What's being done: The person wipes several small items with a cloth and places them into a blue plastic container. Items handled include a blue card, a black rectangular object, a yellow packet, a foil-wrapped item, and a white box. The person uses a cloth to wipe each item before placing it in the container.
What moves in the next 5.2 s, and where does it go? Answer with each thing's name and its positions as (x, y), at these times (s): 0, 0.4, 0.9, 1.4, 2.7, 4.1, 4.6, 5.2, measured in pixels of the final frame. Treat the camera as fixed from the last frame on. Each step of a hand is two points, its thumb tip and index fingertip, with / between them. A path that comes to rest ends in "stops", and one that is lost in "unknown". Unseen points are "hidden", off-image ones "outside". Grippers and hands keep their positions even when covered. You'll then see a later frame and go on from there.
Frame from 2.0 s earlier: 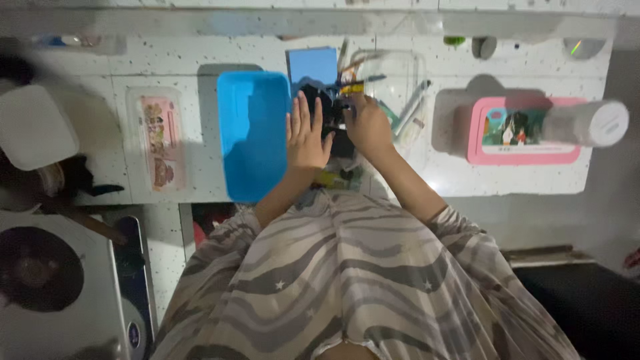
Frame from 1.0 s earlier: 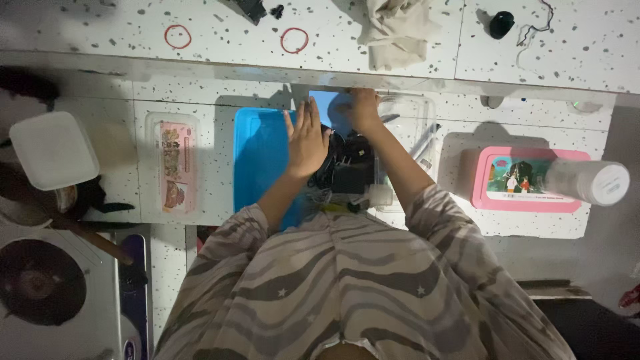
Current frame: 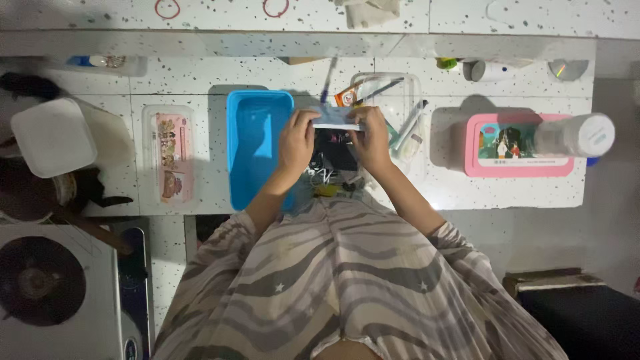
light blue booklet: (336, 119) (328, 132) (327, 137) (326, 135) (375, 121) (317, 118) (330, 145) (344, 186)
off-white cloth: (370, 11) hidden hidden hidden hidden (393, 48) (362, 112) (408, 120)
left hand: (311, 123)/(317, 115) (310, 149)/(308, 147) (317, 164)/(305, 157) (319, 165)/(307, 157) (313, 154)/(310, 138) (315, 146)/(298, 110) (336, 173)/(322, 127) (342, 189)/(344, 155)
right hand: (348, 129)/(359, 121) (377, 168)/(397, 126) (360, 165)/(389, 117) (361, 183)/(383, 124) (388, 149)/(390, 120) (422, 39)/(449, 4) (347, 159)/(340, 134) (349, 164)/(333, 145)

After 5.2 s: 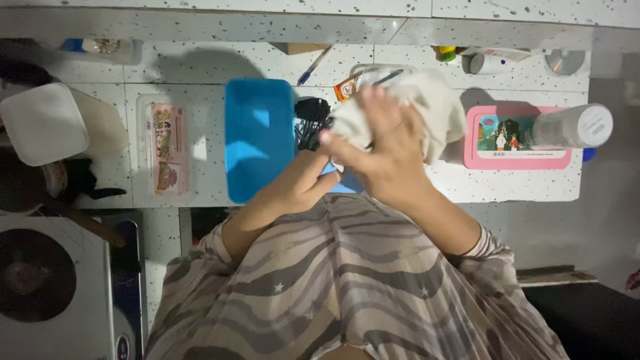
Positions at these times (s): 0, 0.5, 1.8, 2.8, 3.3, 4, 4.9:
light blue booklet: (340, 174) (339, 154) (344, 139) (330, 128) (324, 116) (346, 117) (372, 114)
off-white cloth: (405, 110) (398, 128) (371, 119) (381, 123) (368, 128) (330, 160) (327, 131)
left hand: (338, 178)/(341, 142) (320, 167)/(321, 131) (318, 157)/(315, 120) (307, 139)/(287, 110) (306, 135)/(317, 117) (301, 159)/(303, 126) (328, 171)/(330, 137)
right hand: (346, 151)/(329, 129) (371, 129)/(377, 105) (349, 130)/(340, 120) (347, 152)/(355, 137) (340, 161)/(338, 140) (323, 190)/(327, 151) (332, 144)/(326, 118)

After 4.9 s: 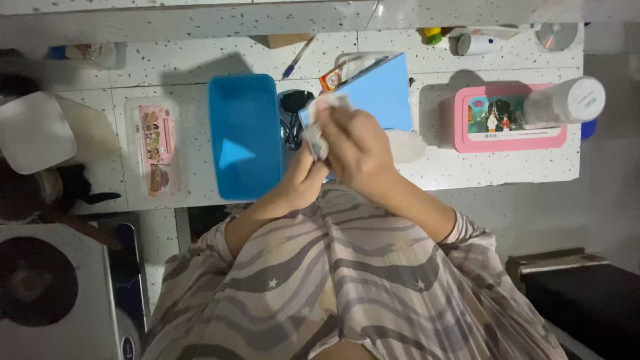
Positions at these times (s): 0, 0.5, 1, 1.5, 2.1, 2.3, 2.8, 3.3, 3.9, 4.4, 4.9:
light blue booklet: (368, 102) (356, 103) (342, 114) (327, 154) (307, 122) (349, 113) (351, 118) (317, 112) (314, 119) (331, 66) (318, 63)
off-white cloth: (322, 122) (317, 132) (347, 134) (388, 115) (372, 138) (385, 148) (402, 131) (341, 91) (357, 93) (389, 77) outside
left hand: (326, 163)/(327, 128) (323, 164)/(316, 115) (311, 146)/(319, 127) (309, 164)/(322, 138) (278, 160)/(283, 133) (337, 157)/(350, 159) (324, 156)/(300, 100) (317, 149)/(312, 112) (313, 151)/(300, 109) (326, 108)/(301, 62) (300, 88)/(284, 53)
right hand: (328, 135)/(320, 108) (327, 142)/(319, 114) (337, 141)/(338, 126) (375, 111)/(400, 82) (386, 115)/(379, 94) (422, 108)/(399, 95) (376, 121)/(370, 114) (334, 145)/(340, 98) (351, 140)/(353, 79) (393, 108)/(388, 79) (371, 52)/(387, 8)

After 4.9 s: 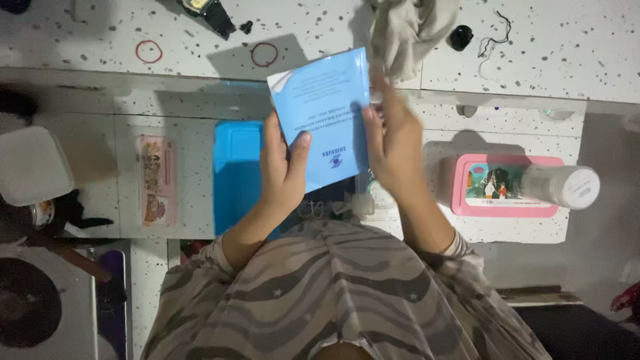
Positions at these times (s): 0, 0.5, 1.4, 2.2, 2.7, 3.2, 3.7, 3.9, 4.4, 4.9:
light blue booklet: (324, 118) (322, 174) (229, 208) (280, 206) (286, 213) (291, 213) (285, 211) (283, 209) (288, 214) (288, 214)
left hand: (307, 136)/(296, 107) (299, 144)/(301, 146) (248, 191)/(252, 180) (275, 224)/(269, 221) (273, 214)/(270, 189) (286, 201)/(277, 179) (267, 201)/(269, 173) (267, 203)/(268, 172) (280, 198)/(280, 170) (330, 212)/(323, 173)
right hand: (369, 112)/(383, 79) (368, 175)/(381, 140) (332, 187)/(337, 175) (328, 195)/(329, 173) (321, 203)/(323, 190) (318, 182)/(312, 174) (290, 182)/(283, 176) (289, 196)/(283, 179) (287, 209)/(286, 178) (341, 197)/(355, 165)

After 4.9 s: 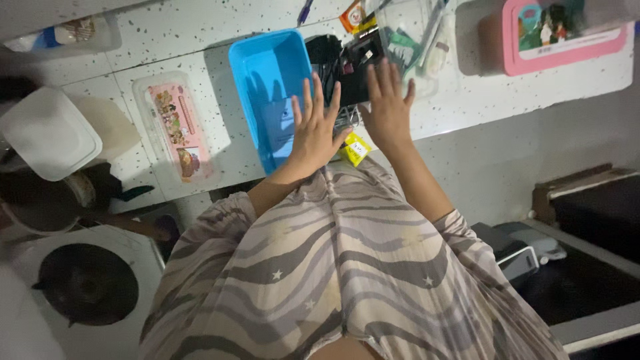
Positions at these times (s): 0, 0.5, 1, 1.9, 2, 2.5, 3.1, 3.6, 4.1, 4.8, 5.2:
flat black rectangular battery: (355, 88) (355, 88) (384, 87) (487, 87) (498, 87) (526, 139) (494, 152) (525, 108) (467, 88) (439, 86) (401, 96)
left hand: (352, 130)/(337, 84) (360, 124)/(348, 82) (358, 102)/(345, 69) (406, 111)/(386, 52) (411, 112)/(387, 60) (407, 104)/(396, 69) (391, 102)/(397, 88) (381, 101)/(354, 47) (374, 135)/(397, 110) (375, 121)/(383, 91) (386, 117)/(393, 72)
right hand: (362, 110)/(373, 67) (361, 112)/(355, 76) (373, 110)/(378, 66) (388, 110)/(454, 52) (397, 115)/(459, 47) (433, 99)/(365, 106) (434, 110)/(370, 128) (403, 119)/(423, 39) (362, 108)/(416, 24) (371, 98)/(360, 60) (377, 101)/(351, 82)

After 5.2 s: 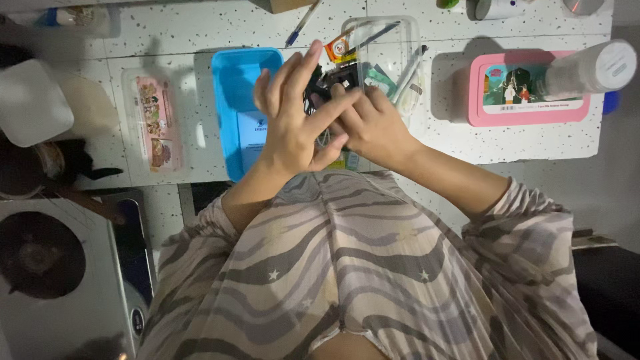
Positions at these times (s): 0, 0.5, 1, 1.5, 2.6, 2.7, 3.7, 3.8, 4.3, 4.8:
flat black rectangular battery: (325, 100) (340, 89) (358, 77) (365, 95) (365, 120) (368, 123) (345, 126) (332, 129) (323, 118) (316, 151)
left hand: (345, 132)/(356, 92) (358, 138)/(373, 105) (347, 152)/(350, 109) (331, 117)/(321, 81) (344, 111)/(328, 74) (347, 111)/(338, 81) (321, 118)/(308, 113) (309, 116)/(300, 110) (293, 125)/(286, 133) (299, 148)/(305, 132)
right hand: (345, 118)/(321, 97) (330, 138)/(318, 119) (347, 106)/(368, 53) (348, 126)/(386, 62) (376, 123)/(378, 110) (375, 125)/(382, 112) (353, 131)/(367, 128) (341, 134)/(351, 133) (348, 106)/(343, 105) (330, 134)/(324, 132)

